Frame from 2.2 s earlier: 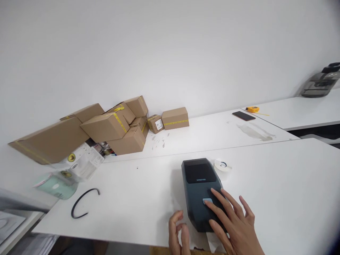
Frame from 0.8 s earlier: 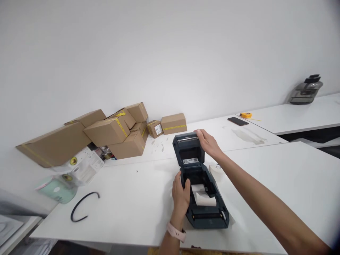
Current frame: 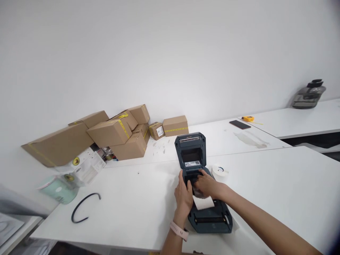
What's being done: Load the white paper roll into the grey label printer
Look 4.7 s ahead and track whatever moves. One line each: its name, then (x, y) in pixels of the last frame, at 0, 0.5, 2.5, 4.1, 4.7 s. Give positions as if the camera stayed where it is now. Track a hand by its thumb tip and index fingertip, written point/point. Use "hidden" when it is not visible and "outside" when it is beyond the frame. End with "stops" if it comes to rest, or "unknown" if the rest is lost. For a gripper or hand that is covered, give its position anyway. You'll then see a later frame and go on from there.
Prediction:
large white paper roll: (219, 174) (219, 174) (200, 188) stops
small white paper roll with loose tail: (200, 193) (202, 187) (234, 198) stops
left hand: (187, 181)/(182, 170) (186, 180)/(180, 170) (186, 180)/(190, 177) (190, 182)/(190, 177) (193, 189)/(179, 178)
right hand: (200, 190)/(199, 190) (206, 191)/(203, 185) (203, 200)/(190, 182) unknown

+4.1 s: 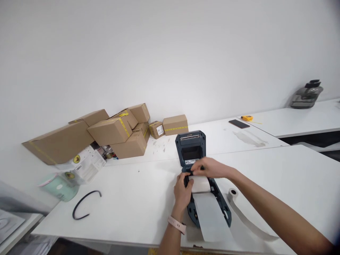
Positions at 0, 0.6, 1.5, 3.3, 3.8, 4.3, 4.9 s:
grey label printer with hinged lid: (201, 184) (201, 185) (203, 191) (202, 190) (202, 190) (203, 191) (205, 184)
left hand: (190, 179)/(190, 174) (193, 185)/(179, 175) (195, 200)/(182, 193) unknown

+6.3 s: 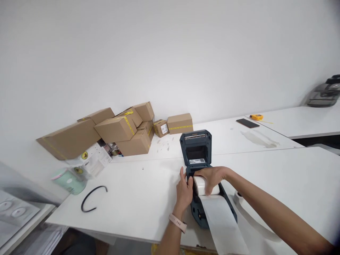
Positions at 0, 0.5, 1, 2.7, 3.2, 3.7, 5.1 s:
large white paper roll: (206, 186) (233, 175) (223, 168) stops
small white paper roll with loose tail: (239, 197) (239, 197) (239, 197) (204, 188) (205, 184) (206, 186) (206, 189)
left hand: (190, 176)/(183, 167) (191, 176)/(183, 167) (191, 176)/(184, 167) (192, 177)/(195, 173) (196, 177)/(196, 170) (195, 179)/(193, 171) (214, 240)/(219, 245)
right hand: (208, 197)/(194, 180) (240, 180)/(220, 160) (226, 174)/(216, 161) (201, 189)/(202, 187) (201, 187)/(198, 181) (202, 186)/(200, 184) (229, 227)/(218, 219)

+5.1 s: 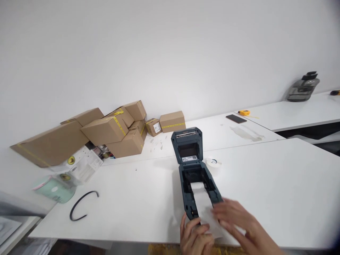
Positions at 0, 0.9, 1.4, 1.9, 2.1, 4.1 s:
grey label printer with hinged lid: (198, 178) (198, 179) (200, 183) (200, 189) stops
right hand: (219, 222)/(209, 216) (197, 141)/(192, 135) (212, 169)/(203, 165) (216, 201)/(215, 188) (215, 199)/(216, 184) (205, 205)/(200, 193)

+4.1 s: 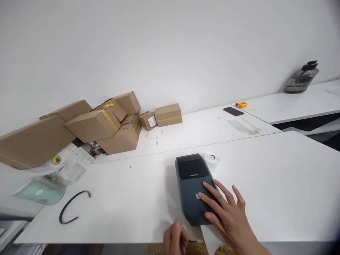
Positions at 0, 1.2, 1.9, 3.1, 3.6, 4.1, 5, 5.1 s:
grey label printer with hinged lid: (197, 188) (195, 178) (195, 179) (196, 179) (195, 179) stops
large white paper roll: (211, 161) (211, 161) (211, 161) (211, 161) (211, 161) (206, 180) (196, 183) (196, 183)
small white paper roll with loose tail: (196, 186) (196, 186) (196, 186) (232, 181) stops
left hand: (175, 217)/(185, 239) (186, 173)/(177, 164) (180, 174)/(173, 163) (183, 174)/(182, 167) (180, 174)/(175, 164) stops
right hand: (205, 208)/(199, 195) (208, 138)/(202, 132) (193, 187)/(192, 186) (235, 170)/(230, 162) (213, 167)/(208, 153) (214, 188)/(190, 166) (199, 196)/(187, 181) (199, 196)/(188, 181)

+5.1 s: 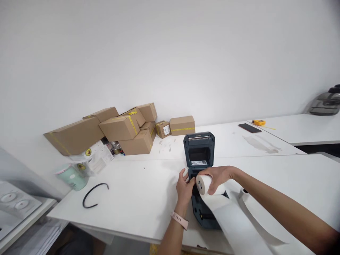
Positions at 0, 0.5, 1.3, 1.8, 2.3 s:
grey label printer with hinged lid: (206, 184) (207, 186) (208, 185) (210, 186) (210, 192)
left hand: (194, 178)/(186, 169) (193, 178)/(194, 173) (198, 183)/(195, 174) (194, 182)/(183, 175) (195, 194)/(184, 184)
right hand: (211, 197)/(201, 185) (205, 198)/(195, 180) (206, 158)/(204, 160) (218, 139)/(208, 141) (229, 199)/(224, 187)

